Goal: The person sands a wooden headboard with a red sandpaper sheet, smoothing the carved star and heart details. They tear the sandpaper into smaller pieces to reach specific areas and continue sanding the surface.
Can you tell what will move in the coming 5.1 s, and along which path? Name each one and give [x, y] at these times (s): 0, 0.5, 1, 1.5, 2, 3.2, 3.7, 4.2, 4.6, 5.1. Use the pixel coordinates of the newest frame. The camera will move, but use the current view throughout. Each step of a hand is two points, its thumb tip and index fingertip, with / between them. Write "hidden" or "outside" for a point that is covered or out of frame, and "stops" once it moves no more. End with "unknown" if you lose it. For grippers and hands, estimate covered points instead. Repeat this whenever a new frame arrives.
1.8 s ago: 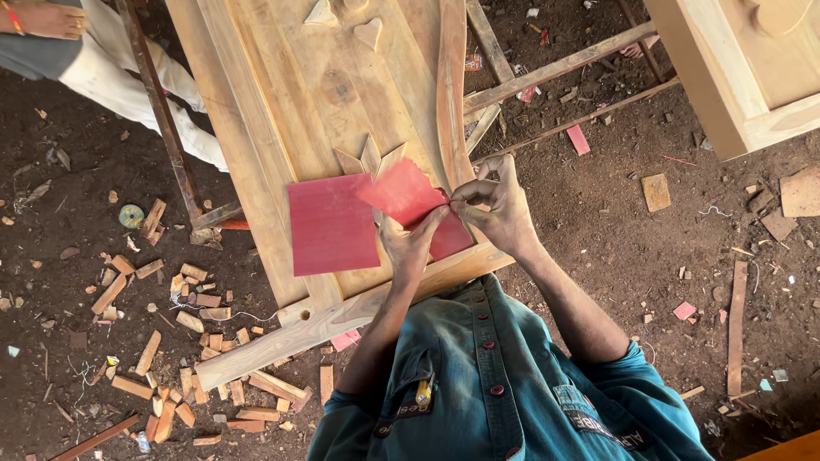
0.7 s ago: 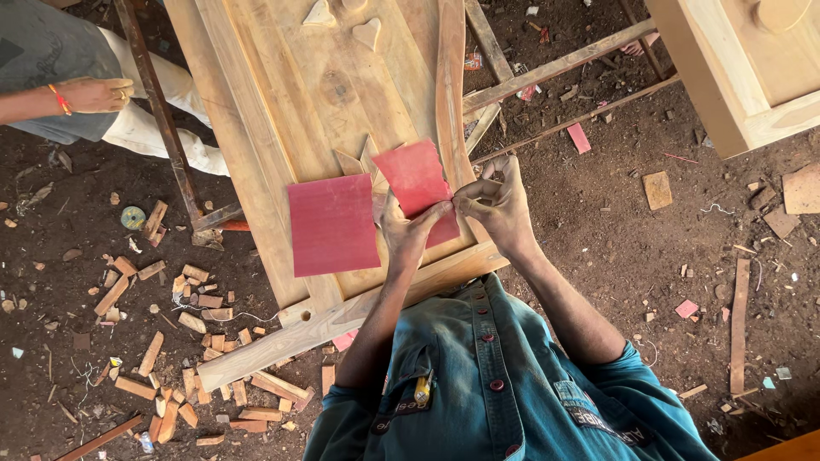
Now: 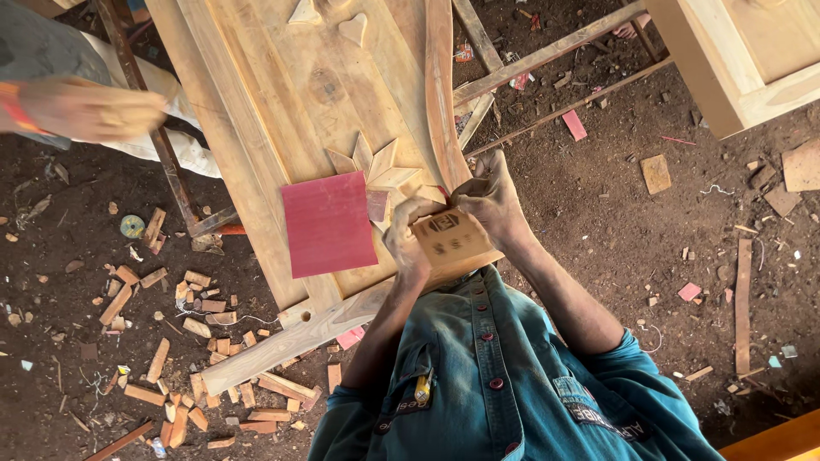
red sandpaper strip: [451, 236] [418, 183] [441, 223] [422, 191] [451, 244] [716, 236] [809, 326] outside [696, 238] [658, 276]
left hand: [437, 215]/[420, 197] [452, 208]/[437, 190] [450, 222]/[437, 209] [448, 216]/[434, 197] [455, 227]/[450, 206] [718, 291]/[714, 260] outside outside [699, 256]/[690, 243] [662, 289]/[652, 286]
right hand: [456, 197]/[481, 170] [464, 201]/[495, 181] [464, 215]/[500, 203] [459, 211]/[492, 193] [471, 219]/[505, 203] [727, 293]/[767, 297] [798, 322]/outside [758, 327]/[762, 330] [751, 348]/[750, 355] outside

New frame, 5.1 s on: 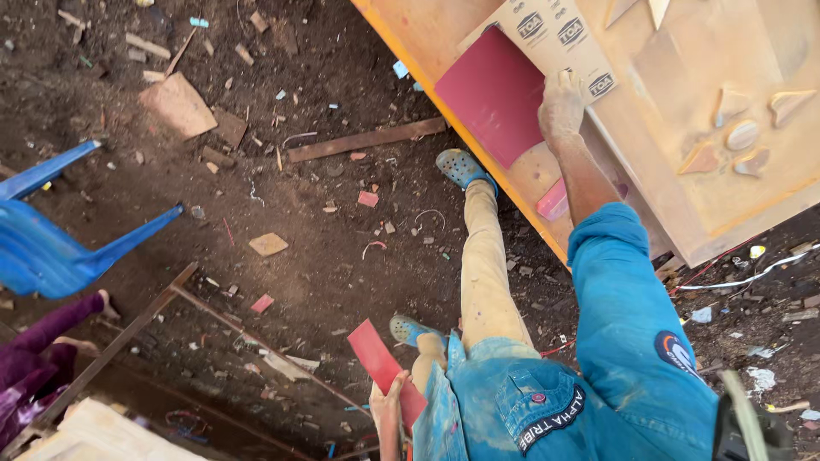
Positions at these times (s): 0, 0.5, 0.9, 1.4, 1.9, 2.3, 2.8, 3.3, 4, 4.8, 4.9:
red sandpaper strip: [387, 371] [388, 348] [372, 334] [275, 397] outside outside outside outside outside outside outside
large red sandpaper sheet with blue-printed white back: [495, 95] [476, 104] [469, 194] [317, 394] outside outside outside outside outside outside outside
left hand: [401, 374]/[399, 372] [402, 348]/[396, 344] [397, 332]/[385, 319] [341, 380]/[320, 364] outside outside outside outside outside outside outside
right hand: [545, 95]/[545, 84] [546, 121]/[540, 103] [523, 193]/[524, 181] [408, 285]/[401, 278] outside outside outside outside outside outside outside

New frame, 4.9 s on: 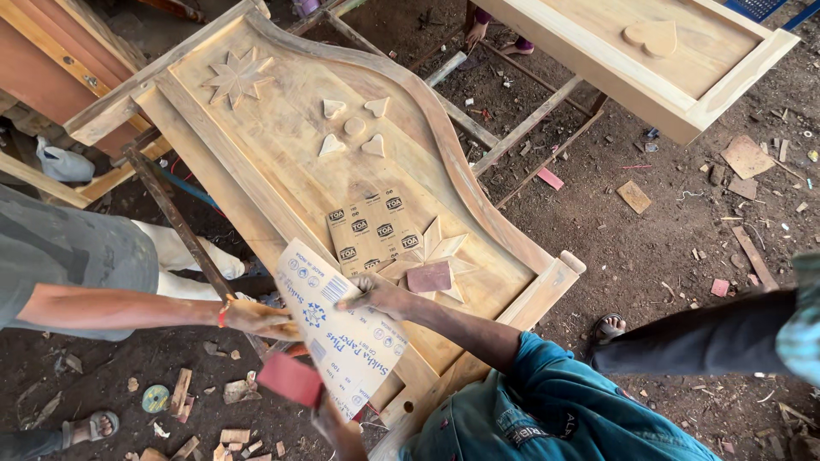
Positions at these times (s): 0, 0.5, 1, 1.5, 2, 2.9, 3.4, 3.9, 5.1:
red sandpaper strip: [301, 384] [367, 373] [370, 299] [389, 286] [398, 293] [388, 295] [387, 307] [401, 319] [398, 324]
large red sandpaper sheet with blue-printed white back: [340, 327] [240, 296] stops
left hand: [327, 386]/[329, 383] [366, 361]/[367, 357] [359, 298]/[368, 291] [391, 320]/[387, 316] [391, 321]/[356, 303] [372, 317]/[370, 313] [369, 321]/[364, 317] [377, 326]/[374, 321] [372, 340]/[367, 334]
right hand: [339, 311]/[332, 304] [334, 296]/[317, 285] [380, 333]/[363, 273] [394, 324]/[384, 274] [394, 306]/[389, 282] [390, 297]/[393, 277] [392, 308]/[387, 277] [405, 287]/[410, 295] [420, 313]/[420, 312]

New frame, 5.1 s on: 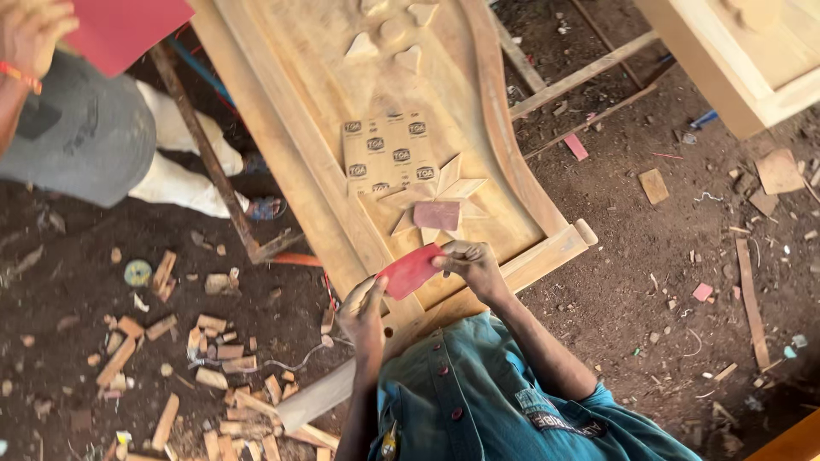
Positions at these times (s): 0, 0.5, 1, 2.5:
red sandpaper strip: [411, 270] [422, 273] [437, 268] [416, 262]
left hand: [383, 282]/[378, 275] [412, 271]/[412, 279] [420, 278]/[420, 281] [343, 341]/[332, 347]
right hand: [436, 263]/[436, 261] [448, 249]/[441, 252] [466, 244]/[461, 242] [422, 271]/[412, 255]

